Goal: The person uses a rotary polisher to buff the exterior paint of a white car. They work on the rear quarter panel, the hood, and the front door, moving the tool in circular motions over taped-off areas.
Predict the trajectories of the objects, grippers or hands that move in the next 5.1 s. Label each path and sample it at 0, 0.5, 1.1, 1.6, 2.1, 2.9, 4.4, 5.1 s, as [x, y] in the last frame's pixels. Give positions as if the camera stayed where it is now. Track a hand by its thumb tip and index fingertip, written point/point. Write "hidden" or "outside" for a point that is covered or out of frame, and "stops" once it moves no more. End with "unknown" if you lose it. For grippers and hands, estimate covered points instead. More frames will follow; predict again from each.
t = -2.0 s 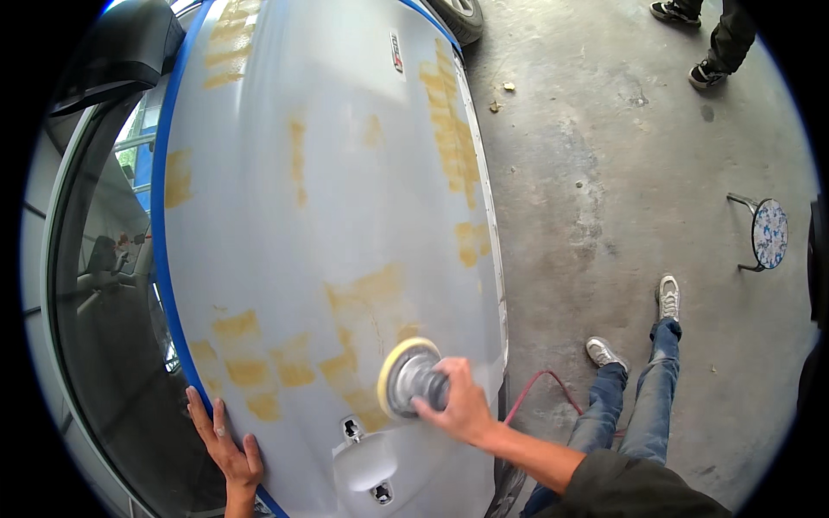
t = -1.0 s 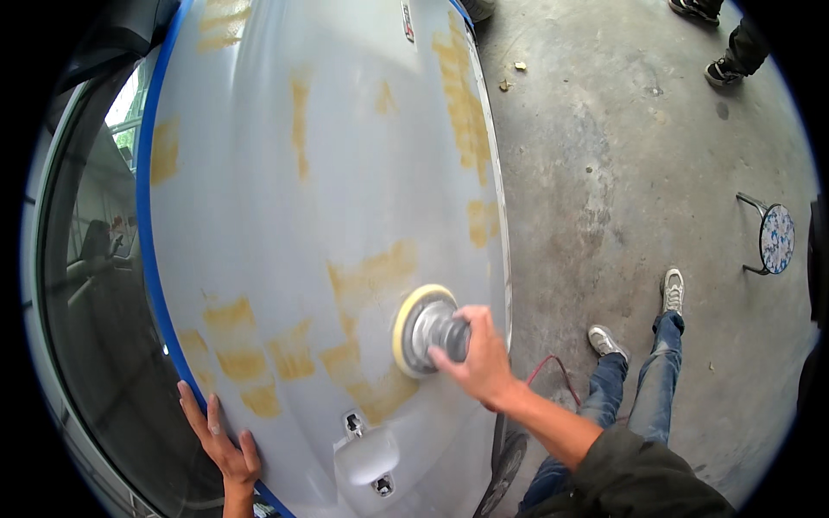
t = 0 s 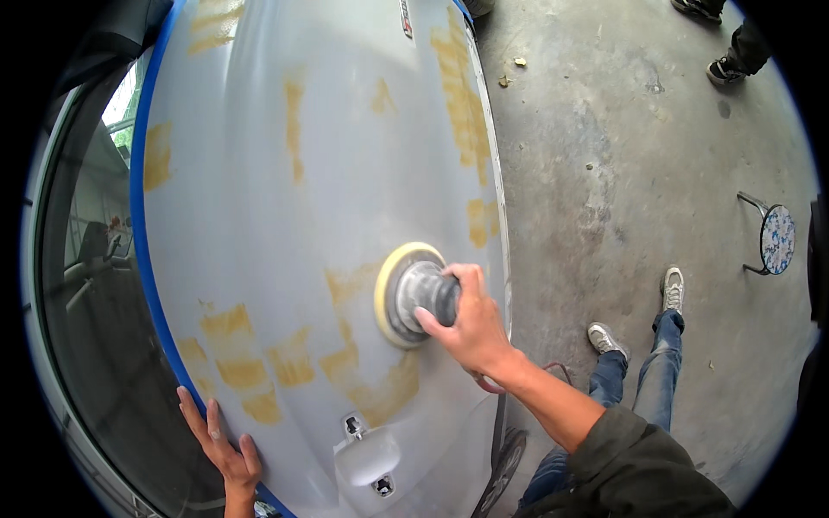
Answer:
orbital sander with yellow pad: [417, 294] [385, 320] [393, 364] [385, 322] [421, 370] [396, 384] [390, 323] [411, 253]
red air hose: [558, 365] [550, 356] [554, 335] [548, 346] [551, 347] [548, 354] [550, 328] hidden
right hand: [412, 321]/[439, 280] [396, 336]/[418, 292] [398, 382]/[414, 342] [397, 349]/[419, 301] [420, 394]/[438, 361] [405, 406]/[424, 369] [398, 353]/[415, 311] [415, 273]/[441, 234]

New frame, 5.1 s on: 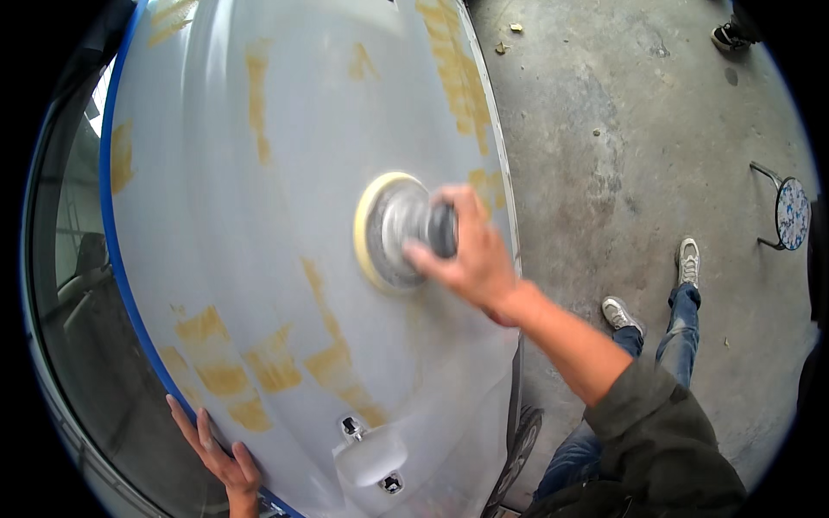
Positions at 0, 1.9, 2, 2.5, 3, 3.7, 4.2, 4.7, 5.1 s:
orbital sander with yellow pad: [404, 231] [535, 393] [545, 391] [606, 369] [676, 312] [678, 251] [617, 120] [515, 113] [479, 141]
red air hose: hidden [631, 362] [640, 361] [672, 354] [701, 411] [633, 333] [652, 224] [617, 181] [599, 193]
left hand: [232, 443]/[196, 406] [400, 383]/[388, 323] [404, 374]/[396, 312] [377, 418]/[363, 350] [399, 457]/[385, 405] [468, 434]/[453, 401] [312, 341]/[292, 303] [305, 406]/[249, 412] [310, 421]/[253, 429]
right hand: [411, 254]/[438, 208] [534, 412]/[561, 374] [542, 413]/[570, 375] [598, 392]/[637, 350] [673, 341]/[701, 297] [680, 276]/[706, 240] [621, 138]/[641, 107] [526, 128]/[531, 98] [490, 159]/[494, 124]

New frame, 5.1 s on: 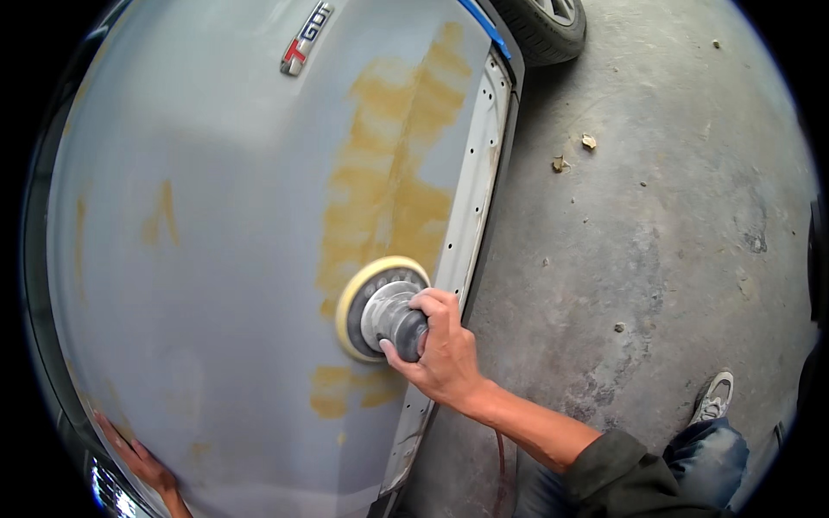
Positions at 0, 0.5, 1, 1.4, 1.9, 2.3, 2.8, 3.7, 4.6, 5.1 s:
orbital sander with yellow pad: [386, 312] [417, 303] [390, 300] [427, 280] [408, 314] [403, 279] [409, 233] [403, 234] [385, 339] [391, 352]
red air hose: [501, 466] [499, 447] [498, 452] [500, 429] [506, 459] [517, 428] hidden hidden [500, 462] [493, 466]
right hand: [393, 341]/[420, 298] [416, 325]/[445, 288] [399, 333]/[425, 293] [421, 307]/[451, 269] [413, 334]/[436, 295] [412, 300]/[436, 258] [416, 253]/[443, 208] [407, 266]/[435, 217] [391, 377]/[406, 340] [398, 386]/[406, 349]

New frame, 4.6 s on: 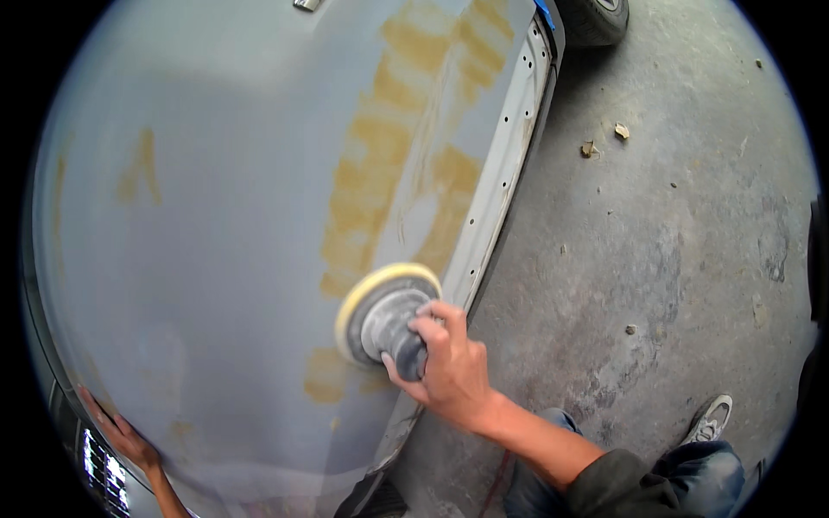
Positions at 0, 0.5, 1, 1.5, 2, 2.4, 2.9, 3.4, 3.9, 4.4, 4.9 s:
orbital sander with yellow pad: [390, 321] [395, 336] [384, 343] [406, 267] [469, 186] [396, 291] [417, 207] [467, 146] [446, 131] [467, 69] [448, 201]
red air hose: [503, 469] [493, 471] [505, 403] [521, 444] [526, 376] [538, 365] [548, 347] [557, 327] [570, 321] [561, 280] [564, 317]
right hand: [393, 363]/[414, 326] [399, 373]/[413, 335] [389, 373]/[410, 338] [410, 302]/[445, 257] [460, 211]/[503, 172] [402, 323]/[428, 276] [424, 237]/[463, 186] [458, 172]/[498, 129] [456, 153]/[495, 109] [469, 87]/[508, 54] [444, 236]/[479, 186]

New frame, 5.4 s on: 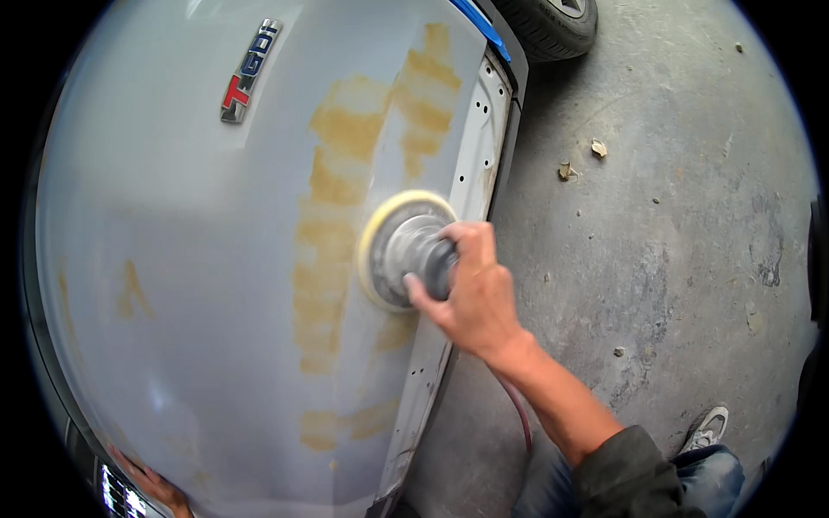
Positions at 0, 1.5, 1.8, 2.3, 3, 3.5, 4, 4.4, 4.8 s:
orbital sander with yellow pad: [411, 253] [430, 268] [373, 335] [369, 364] [442, 273] [391, 323] [412, 287] [387, 274] [400, 244]
red air hose: [521, 412] [518, 416] [505, 407] [514, 404] [516, 409] hidden hidden hidden [536, 407]
right hand: [413, 280]/[443, 237] [428, 296]/[459, 255] [382, 361]/[401, 321] [380, 401]/[382, 360] [439, 303]/[465, 264] [397, 362]/[413, 325] [410, 319]/[435, 277] [395, 309]/[419, 259] [406, 275]/[434, 227]

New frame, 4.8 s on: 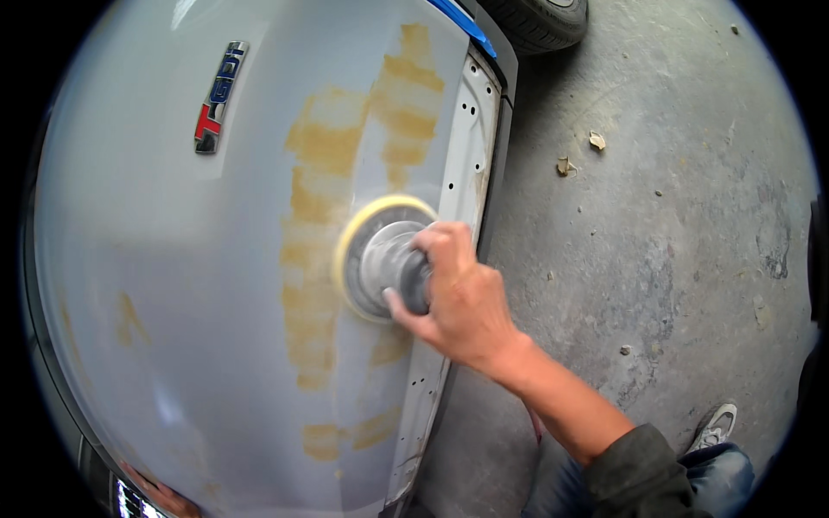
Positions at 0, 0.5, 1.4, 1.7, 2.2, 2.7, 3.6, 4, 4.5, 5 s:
orbital sander with yellow pad: [390, 260] [395, 230] [386, 300] [408, 256] [395, 191] [371, 368] [370, 405] [390, 471] [512, 411] [437, 398]
red air hose: [534, 422] [542, 404] [537, 377] [545, 421] [517, 372] [521, 393] [505, 448] [517, 498] outside outside
right hand: [399, 290]/[423, 242] [409, 250]/[438, 199] [393, 328]/[411, 279] [410, 294]/[433, 243] [408, 208]/[440, 156] [382, 399]/[384, 362] [381, 424]/[396, 390] [398, 491]/[419, 462] [507, 434]/[554, 399] [433, 421]/[470, 388]

